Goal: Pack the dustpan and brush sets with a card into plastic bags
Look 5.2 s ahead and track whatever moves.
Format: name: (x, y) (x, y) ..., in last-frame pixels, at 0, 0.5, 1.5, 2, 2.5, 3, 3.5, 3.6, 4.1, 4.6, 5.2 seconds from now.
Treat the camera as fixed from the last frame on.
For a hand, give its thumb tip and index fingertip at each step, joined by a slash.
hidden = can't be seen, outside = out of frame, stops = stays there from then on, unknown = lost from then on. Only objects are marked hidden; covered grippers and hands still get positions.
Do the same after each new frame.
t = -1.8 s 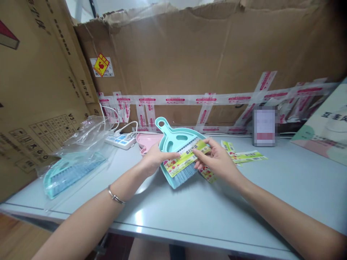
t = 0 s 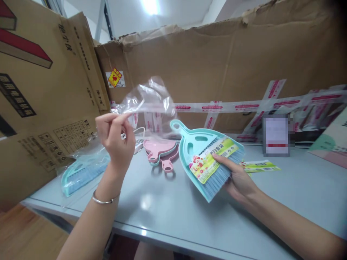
teal dustpan and brush set: (206, 156) (240, 157) (236, 191) (201, 185) (201, 162) (195, 154) (185, 151) (186, 151) (188, 155) (185, 148) (188, 147)
green printed card: (213, 160) (249, 159) (240, 190) (203, 185) (206, 168) (197, 157) (188, 153) (188, 153) (186, 155) (184, 148) (186, 147)
clear plastic bag: (146, 107) (184, 146) (184, 151) (187, 153) (188, 143) (187, 145) (179, 143) (180, 142) (184, 145) (184, 144) (187, 151)
left hand: (133, 124)/(141, 117) (173, 155)/(176, 149) (178, 157)/(175, 157) (187, 163)/(189, 163) unknown
right hand: (210, 154)/(209, 147) (241, 156)/(240, 147) (234, 182)/(231, 171) (202, 180)/(203, 172) (205, 167)/(208, 157) (197, 156)/(201, 149) (204, 148)/(208, 158) (206, 147)/(212, 152) (202, 153)/(197, 151) (200, 159)/(201, 153) (201, 152)/(207, 160)

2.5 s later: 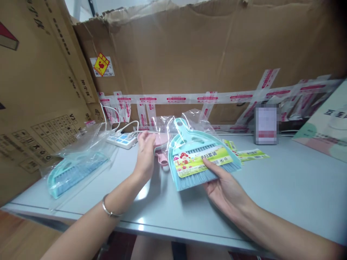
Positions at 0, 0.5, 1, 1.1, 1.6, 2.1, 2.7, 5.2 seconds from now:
teal dustpan and brush set: (197, 154) (191, 147) (181, 144) (182, 144) (184, 148) (181, 141) (184, 140) hidden
green printed card: (203, 160) (194, 150) (184, 146) (184, 146) (182, 149) (180, 141) (182, 141) hidden
clear plastic bag: (184, 136) (184, 138) (175, 137) (176, 136) (181, 139) (181, 138) (183, 145) hidden
right hand: (202, 159)/(204, 149) (194, 148)/(197, 141) (200, 140)/(204, 150) (202, 139)/(208, 144) (198, 145)/(193, 143) (196, 152)/(197, 145) (197, 144)/(203, 152) unknown

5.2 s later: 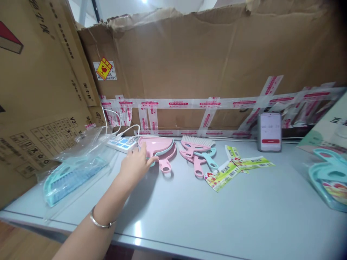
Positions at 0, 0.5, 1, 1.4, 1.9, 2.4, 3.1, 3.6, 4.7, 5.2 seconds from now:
pink dustpan: (155, 144) (146, 143) (148, 149) (185, 151) (177, 138) (173, 133) (192, 165) (193, 162) (186, 154) (194, 165)
pink brush with white bristles: (194, 145) (194, 145) (194, 145) (203, 141) (213, 135) (223, 130) (196, 161) (192, 170) (187, 158) (193, 165)
left hand: (156, 155)/(145, 144) (139, 138)/(134, 129) (129, 114)/(124, 99) (169, 123)/(175, 118) (162, 138)/(163, 134) (159, 140)/(158, 137) (181, 148)/(187, 144) (190, 156)/(188, 145) (179, 144)/(178, 139) (185, 152)/(184, 154)

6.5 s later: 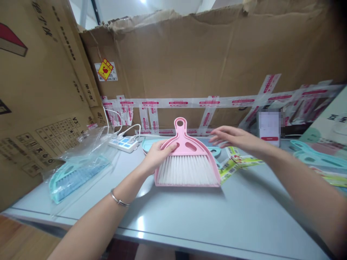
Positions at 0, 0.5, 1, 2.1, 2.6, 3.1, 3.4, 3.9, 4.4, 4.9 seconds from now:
pink dustpan: (187, 158) (185, 160) (184, 158) (182, 146) (195, 150) (191, 155) (199, 162) (189, 175) (194, 161) (197, 151)
pink brush with white bristles: (186, 157) (184, 158) (183, 157) (182, 146) (195, 151) (192, 155) (201, 162) (191, 175) (195, 163) (197, 151)
green printed card: (250, 160) (250, 159) (254, 155) (191, 149) (201, 150) (198, 153) (210, 158) (198, 171) (203, 162) (209, 157)
clear plastic bag: (86, 143) (86, 143) (86, 143) (86, 143) (86, 143) (96, 137) (124, 139) (173, 139) (184, 143) (181, 132)
left hand: (180, 143)/(180, 143) (181, 146)/(181, 146) (179, 145)/(179, 146) (179, 149)/(175, 135) (162, 134)/(160, 128) (106, 131)/(104, 130) (148, 136)/(156, 127) (160, 143)/(168, 139) (185, 161)/(198, 153) (164, 133)/(166, 136)
right hand: (214, 137)/(212, 140) (253, 161)/(255, 158) (247, 149)/(254, 150) (202, 145)/(220, 125) (201, 149)/(200, 142) (198, 150)/(197, 144) (206, 154)/(203, 145) (196, 164)/(192, 156) (200, 161)/(198, 150) (205, 156)/(204, 147)

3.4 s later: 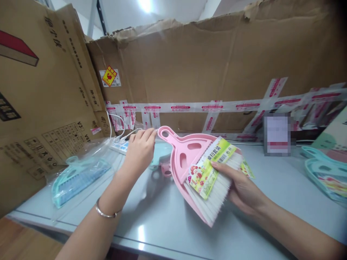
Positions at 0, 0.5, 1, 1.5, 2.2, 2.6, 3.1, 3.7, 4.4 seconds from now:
pink dustpan: (202, 169) (191, 183) (197, 168) (199, 157) (206, 154) (205, 154) (195, 153) (196, 159) (191, 159)
pink brush with white bristles: (204, 169) (193, 183) (198, 170) (200, 158) (205, 153) (204, 153) (195, 152) (196, 158) (191, 158)
green printed card: (211, 168) (199, 181) (204, 170) (211, 166) (214, 162) (209, 162) (198, 159) (198, 162) (194, 165)
clear plastic bag: (124, 146) (173, 146) (185, 150) (182, 138) (192, 140) (195, 143) (190, 144) (192, 150) (190, 150)
left hand: (150, 141)/(157, 132) (161, 149)/(169, 144) (187, 168)/(200, 160) (165, 138)/(167, 141) (188, 160)/(176, 146) (191, 160)/(179, 148) (184, 155)/(177, 149) (181, 156)/(180, 149) (183, 159)/(180, 152)
right hand: (208, 162)/(205, 151) (198, 171)/(194, 162) (202, 168)/(201, 156) (207, 163)/(207, 153) (211, 161)/(214, 151) (209, 163)/(211, 153) (211, 157)/(206, 152) (208, 158)/(205, 155) (209, 158)/(215, 162)

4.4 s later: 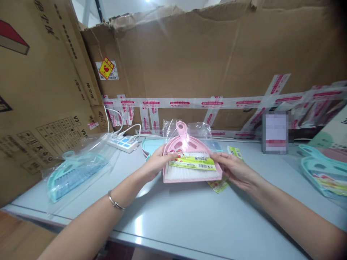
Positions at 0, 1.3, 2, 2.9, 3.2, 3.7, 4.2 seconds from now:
pink dustpan: (189, 155) (190, 139) (191, 143) (195, 134) (190, 133) (198, 129) (194, 143)
pink brush with white bristles: (189, 155) (190, 138) (191, 141) (194, 132) (189, 130) (197, 129) (194, 144)
green printed card: (192, 161) (195, 149) (195, 149) (198, 144) (191, 144) (198, 149) (197, 162)
clear plastic bag: (188, 146) (190, 142) (191, 149) (196, 144) (190, 138) (198, 135) (195, 150)
left hand: (180, 155)/(178, 148) (182, 158)/(178, 139) (177, 148)/(170, 146) (179, 154)/(178, 147) (170, 144)/(168, 146) (176, 151)/(171, 140) (182, 165)/(179, 142)
right hand: (207, 154)/(213, 159) (208, 156)/(210, 153) (208, 153)/(205, 150) (211, 152)/(207, 145) (206, 185)/(208, 140) (217, 153)/(223, 138) (203, 158)/(205, 152)

